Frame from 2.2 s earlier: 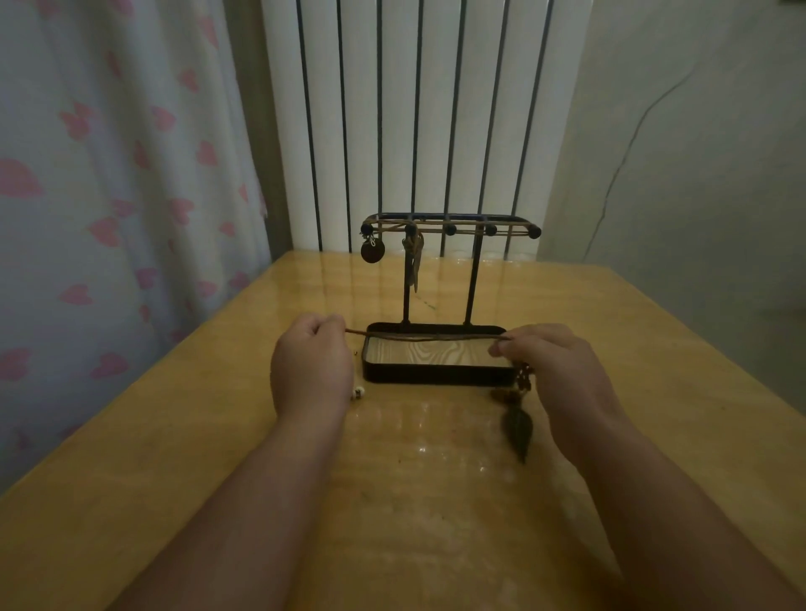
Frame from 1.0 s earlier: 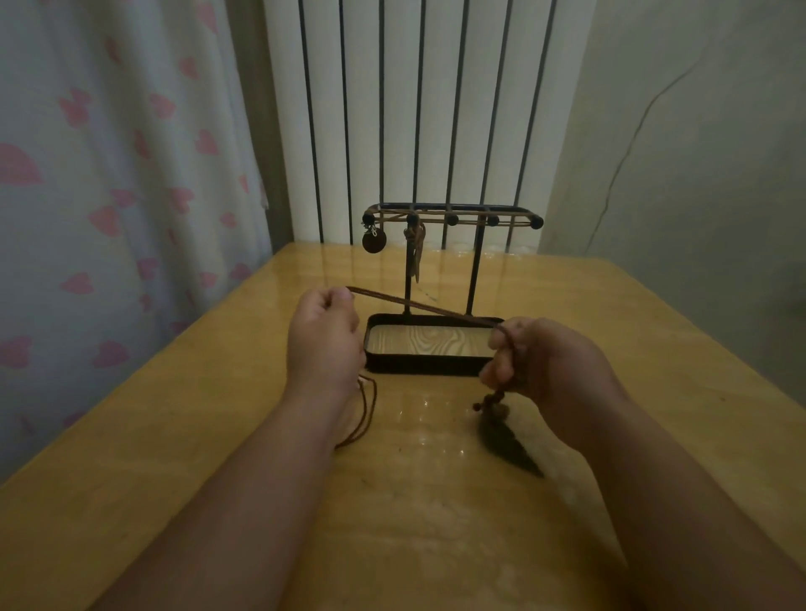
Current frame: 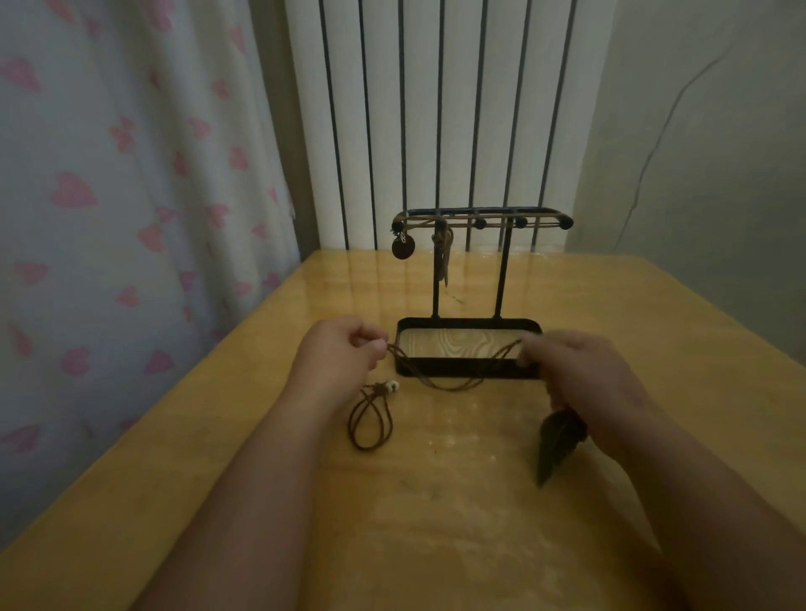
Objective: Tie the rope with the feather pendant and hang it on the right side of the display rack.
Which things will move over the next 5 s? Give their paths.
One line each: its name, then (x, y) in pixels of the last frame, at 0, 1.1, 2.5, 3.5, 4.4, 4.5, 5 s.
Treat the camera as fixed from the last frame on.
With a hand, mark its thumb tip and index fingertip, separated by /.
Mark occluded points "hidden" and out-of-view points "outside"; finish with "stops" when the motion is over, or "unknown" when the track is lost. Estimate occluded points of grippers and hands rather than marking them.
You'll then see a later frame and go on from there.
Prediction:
brown cord with feather pendant: (558, 438) (537, 448) (528, 460) (531, 438) (537, 409) stops
left hand: (379, 338)/(390, 331) (365, 314)/(369, 337) (389, 304)/(393, 317) (368, 248)/(374, 242) (381, 229)/(378, 210) stops
right hand: (520, 338)/(512, 361) (563, 320)/(548, 333) (477, 331)/(468, 345) (466, 201)/(464, 218) (475, 157)/(473, 177) (476, 159)/(476, 179) (477, 168)/(478, 186)

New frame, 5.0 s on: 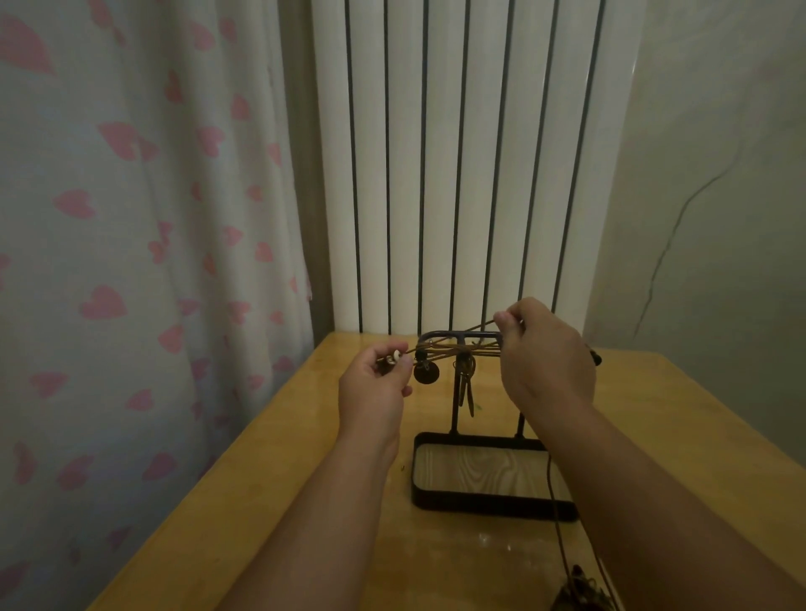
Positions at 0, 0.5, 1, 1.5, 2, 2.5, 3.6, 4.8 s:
brown cord with feather pendant: (579, 593) (578, 596) (579, 598) (580, 598) (580, 595) (591, 605) outside (367, 478)
left hand: (404, 355)/(405, 337) (400, 350)/(401, 334) (403, 356)/(402, 334) (407, 352)/(412, 320) (428, 348)/(440, 327) (428, 349)/(437, 333) (577, 436)/(573, 424) (382, 343)/(397, 350)
right hand: (503, 304)/(503, 317) (506, 305)/(506, 316) (504, 307)/(504, 316) (514, 293)/(512, 306) (519, 313)/(527, 324) (584, 321)/(572, 328) (551, 392)/(540, 396) (578, 348)/(572, 335)

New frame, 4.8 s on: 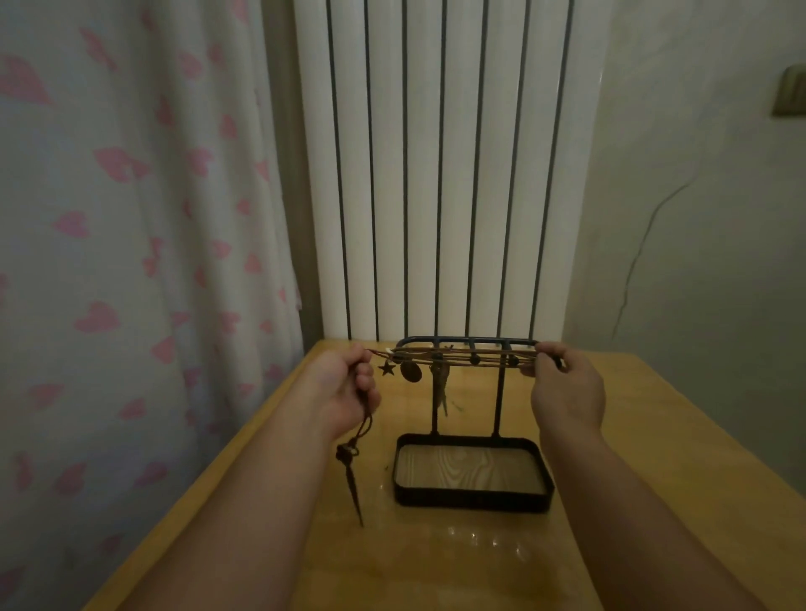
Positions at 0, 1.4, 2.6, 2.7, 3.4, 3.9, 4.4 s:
brown cord with feather pendant: (350, 476) (405, 447) (519, 360) (518, 358) (527, 365) (519, 367) (521, 389)
left hand: (364, 350)/(378, 356) (402, 326)/(413, 327) (408, 340)/(418, 334) (406, 340)/(419, 336) (402, 342)/(412, 332) (400, 342)/(409, 331) (406, 364)/(415, 333)
right hand: (544, 351)/(537, 339) (442, 378)/(448, 362) (542, 351)/(530, 351) (544, 347)/(532, 346) (534, 360)/(523, 361) (528, 363)/(512, 372) (521, 388)/(512, 373)

